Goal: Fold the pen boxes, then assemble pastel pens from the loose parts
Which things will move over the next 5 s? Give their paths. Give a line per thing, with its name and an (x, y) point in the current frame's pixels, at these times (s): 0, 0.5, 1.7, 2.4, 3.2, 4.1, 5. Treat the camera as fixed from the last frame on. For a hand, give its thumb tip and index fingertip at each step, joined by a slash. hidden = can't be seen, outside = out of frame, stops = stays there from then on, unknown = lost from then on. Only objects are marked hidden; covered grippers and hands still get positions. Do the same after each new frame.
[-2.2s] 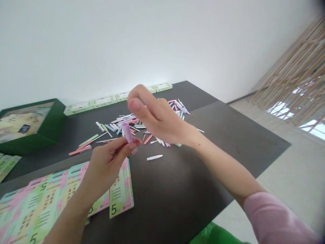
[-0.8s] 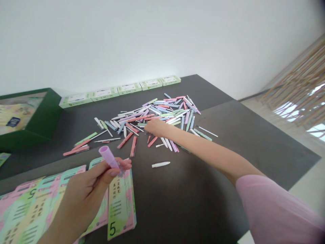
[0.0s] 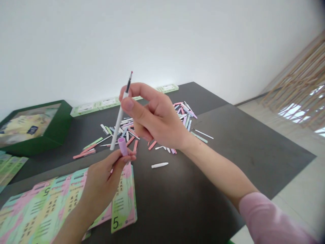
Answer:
lilac pen barrel: (123, 148) (123, 151) (94, 160) (116, 152) (114, 148) (105, 147) (107, 154)
white pen refill with black tip: (121, 113) (128, 107) (101, 95) (118, 86) hidden (134, 123) (133, 119)
left hand: (130, 154)/(133, 154) (129, 158)/(133, 155) (110, 166)/(120, 170) (124, 163)/(136, 166) (121, 155)/(130, 161) (98, 159)/(105, 155) (104, 167)/(116, 172)
right hand: (122, 95)/(125, 103) (123, 92)/(134, 99) (72, 64)/(122, 95) unknown

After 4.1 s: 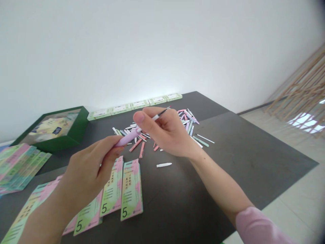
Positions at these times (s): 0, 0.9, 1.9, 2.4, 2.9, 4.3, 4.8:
lilac pen barrel: (126, 140) (127, 145) (131, 155) (144, 146) hidden (145, 139) (157, 147)
left hand: (122, 147)/(125, 146) (126, 153)/(133, 159) (129, 161)/(134, 159) (135, 157)/(126, 137) (121, 167)/(117, 154) (145, 152)/(148, 151) (92, 178)/(88, 157)
right hand: (129, 117)/(151, 134) (123, 112)/(144, 139) (126, 155)/(137, 151) (151, 143)/(152, 142) (156, 152)/(155, 155) (132, 143)/(140, 146) (155, 154)/(154, 151)

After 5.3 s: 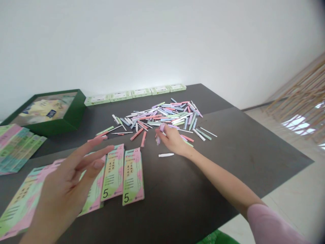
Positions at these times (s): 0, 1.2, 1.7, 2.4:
lilac pen barrel: (160, 132) (151, 128) (154, 131) (150, 139)
white pen refill with black tip: hidden (240, 49) (205, 85) (190, 98)
left hand: (108, 156)/(105, 138) (153, 136)/(153, 139) (157, 140)/(157, 144) (153, 147)/(148, 152)

